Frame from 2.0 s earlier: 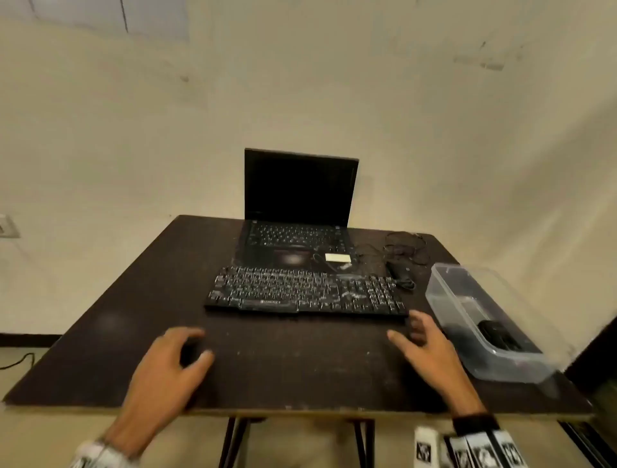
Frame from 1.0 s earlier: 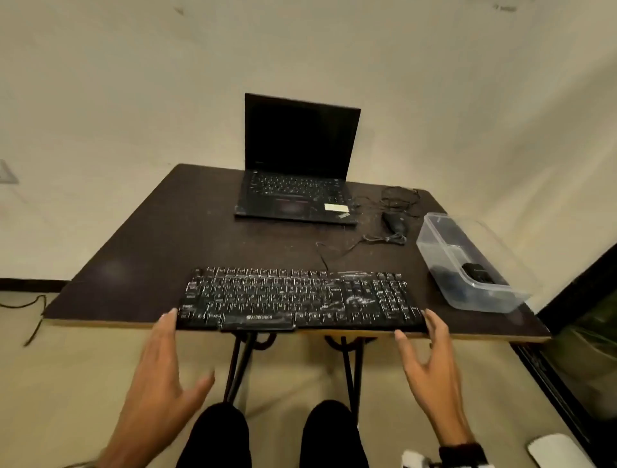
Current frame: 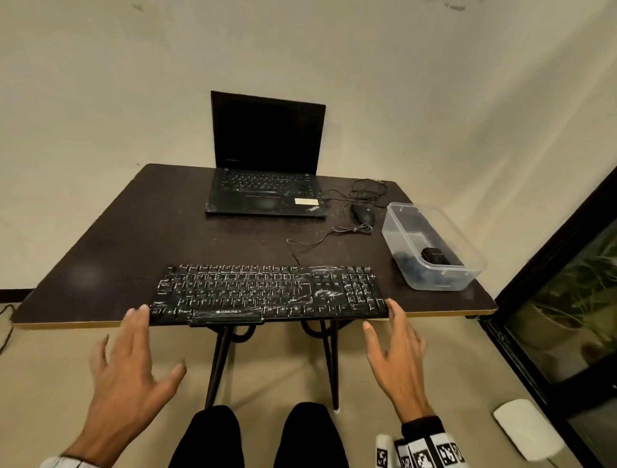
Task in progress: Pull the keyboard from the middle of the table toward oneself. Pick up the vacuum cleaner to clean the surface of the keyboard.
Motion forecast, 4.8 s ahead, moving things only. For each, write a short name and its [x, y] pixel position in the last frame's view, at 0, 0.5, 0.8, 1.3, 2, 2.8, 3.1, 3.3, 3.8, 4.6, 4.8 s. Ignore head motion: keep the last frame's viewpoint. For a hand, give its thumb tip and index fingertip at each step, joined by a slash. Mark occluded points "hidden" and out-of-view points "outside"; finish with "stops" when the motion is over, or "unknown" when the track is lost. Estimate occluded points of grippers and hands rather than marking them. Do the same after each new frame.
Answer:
black keyboard: [270, 294] [238, 296] stops
small black handheld cleaner with brush: [436, 257] [436, 256] [431, 257] [468, 213] [409, 239] [429, 246] [427, 250] [427, 249] [421, 262] [393, 251] [395, 254]
left hand: [179, 367]/[150, 313] [303, 322]/[285, 253] [298, 320]/[280, 253] [280, 319]/[263, 253] [277, 319]/[261, 253] [282, 322]/[266, 259] [280, 324]/[265, 263] [280, 323]/[265, 263] [281, 320]/[265, 264] [317, 325]/[297, 265] [317, 327]/[297, 265]
right hand: [365, 329]/[386, 302] [437, 249]/[442, 249] [432, 258]/[439, 256] [456, 205]/[466, 208] [414, 240]/[402, 232] [432, 243]/[431, 220] [433, 247]/[431, 224] [433, 248]/[433, 224] [418, 268]/[415, 245] [384, 261]/[385, 238] [388, 263]/[390, 243]

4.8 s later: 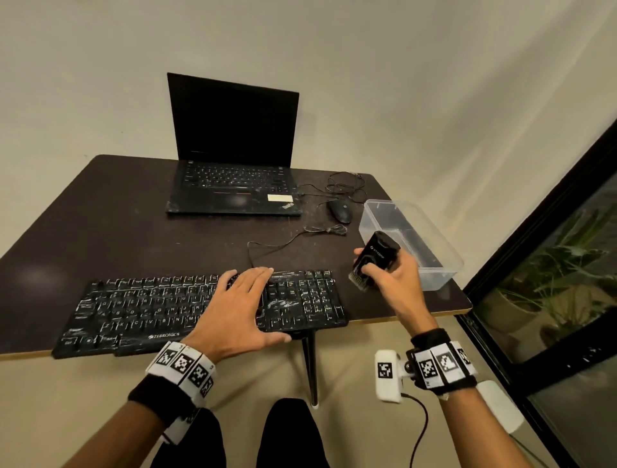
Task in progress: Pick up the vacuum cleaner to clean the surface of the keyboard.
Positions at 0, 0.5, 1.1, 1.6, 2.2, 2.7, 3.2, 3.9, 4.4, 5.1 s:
small black handheld cleaner with brush: [374, 259] [336, 254] [336, 249] [326, 252] [324, 254] [324, 251] [323, 253] [320, 257] [315, 257] [304, 259]
left hand: [292, 341]/[271, 271] [288, 339]/[268, 266] [274, 338]/[254, 264] stops
right hand: [367, 268]/[369, 246] [324, 263]/[329, 245] [325, 261]/[327, 247] [318, 267]/[318, 256] [317, 269]/[312, 253] [316, 264]/[310, 249] [316, 267]/[311, 254] [313, 271]/[311, 259] [310, 272]/[304, 259] [300, 274]/[293, 262]

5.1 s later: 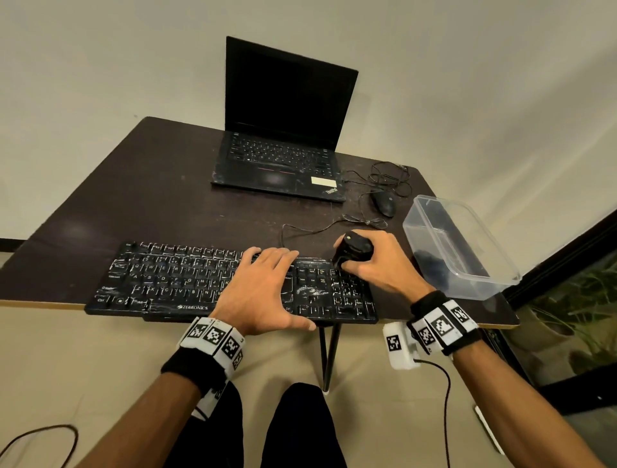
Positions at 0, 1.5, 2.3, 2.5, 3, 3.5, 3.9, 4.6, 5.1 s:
small black handheld cleaner with brush: [353, 250] [387, 271] [398, 296] [388, 299] [379, 299] [373, 302] [375, 293] [355, 293] [356, 286]
left hand: [317, 323]/[296, 248] [280, 320]/[274, 312] [276, 317]/[277, 309] [274, 325]/[277, 312] [265, 349]/[275, 313] [270, 373]/[272, 316] [270, 380]/[273, 316] [270, 381]/[273, 315] [258, 363]/[270, 314]
right hand: [347, 265]/[341, 252] [377, 284]/[373, 268] [384, 308]/[380, 290] [376, 313]/[371, 294] [367, 311]/[361, 292] [361, 314]/[353, 294] [364, 305]/[356, 285] [349, 305]/[336, 284] [350, 298]/[336, 280]

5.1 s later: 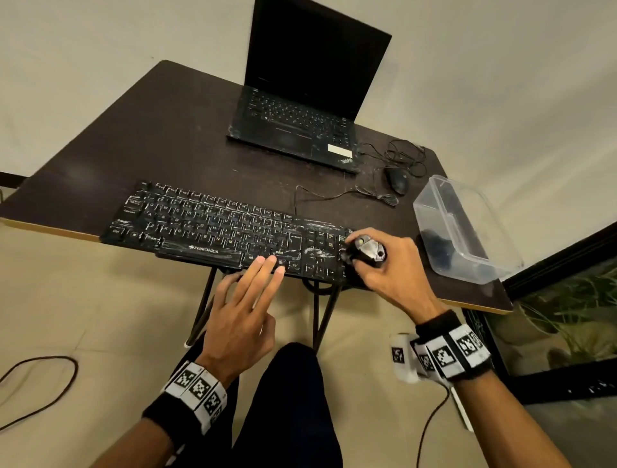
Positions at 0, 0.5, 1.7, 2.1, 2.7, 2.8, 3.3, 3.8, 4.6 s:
small black handheld cleaner with brush: [364, 251] [362, 260] [357, 230] [363, 243] [361, 245] [363, 238] [356, 233] [357, 219] [372, 226]
left hand: [260, 314]/[277, 269] [265, 324]/[277, 269] [263, 322]/[277, 268] [266, 267]/[258, 252] [271, 267]/[258, 257] [294, 272]/[271, 251] [319, 273]/[282, 244] [319, 271]/[284, 244] [322, 284]/[286, 244]
right hand: [357, 263]/[346, 244] [352, 271]/[340, 252] [351, 245]/[340, 226] [355, 258]/[345, 241] [351, 260]/[342, 241] [355, 253]/[345, 234] [350, 248]/[341, 231] [349, 235]/[341, 219] [364, 243]/[357, 226]

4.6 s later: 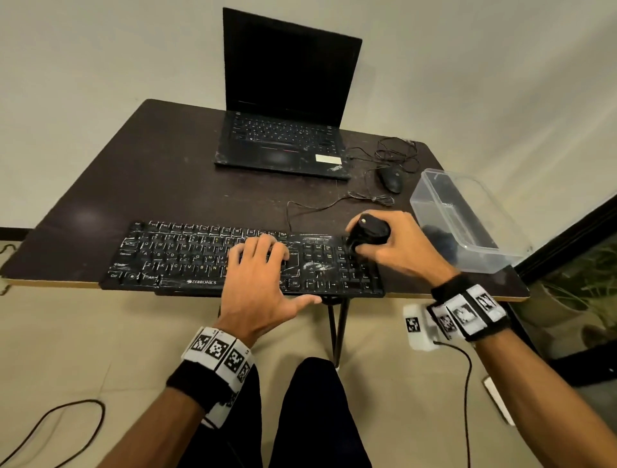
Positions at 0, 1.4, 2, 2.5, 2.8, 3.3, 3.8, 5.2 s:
small black handheld cleaner with brush: [367, 233] [366, 250] [388, 255] [396, 279] [396, 274] [370, 279] [392, 264] [386, 238]
left hand: [324, 298]/[284, 263] [332, 297]/[289, 264] [331, 297]/[299, 252] [328, 300]/[302, 249] [322, 299]/[299, 250] [323, 299]/[301, 250] [322, 297]/[300, 249] [311, 294]/[291, 246]
right hand: [362, 250]/[352, 235] [359, 267]/[349, 249] [381, 269]/[372, 252] [385, 292]/[377, 268] [382, 286]/[377, 265] [359, 289]/[348, 270] [383, 279]/[372, 261] [377, 253]/[369, 236]

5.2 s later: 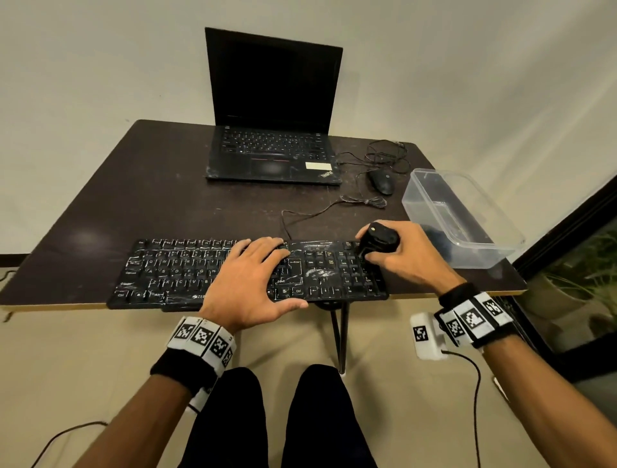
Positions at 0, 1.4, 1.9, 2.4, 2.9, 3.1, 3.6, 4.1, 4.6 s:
small black handheld cleaner with brush: [378, 240] [358, 222] [344, 223] [347, 226] [335, 230] [335, 226] [339, 221] [324, 217] [315, 217]
left hand: [306, 301]/[285, 254] [294, 303]/[282, 251] [294, 301]/[283, 249] [298, 304]/[288, 245] [299, 303]/[288, 245] [298, 304]/[288, 246] [280, 304]/[264, 239] stops
right hand: [370, 256]/[361, 239] [348, 236]/[347, 222] [338, 240]/[335, 226] [342, 241]/[335, 227] [331, 245]/[323, 233] [331, 244]/[323, 231] [334, 241]/[325, 227] [321, 236]/[312, 223] [311, 237]/[301, 223]

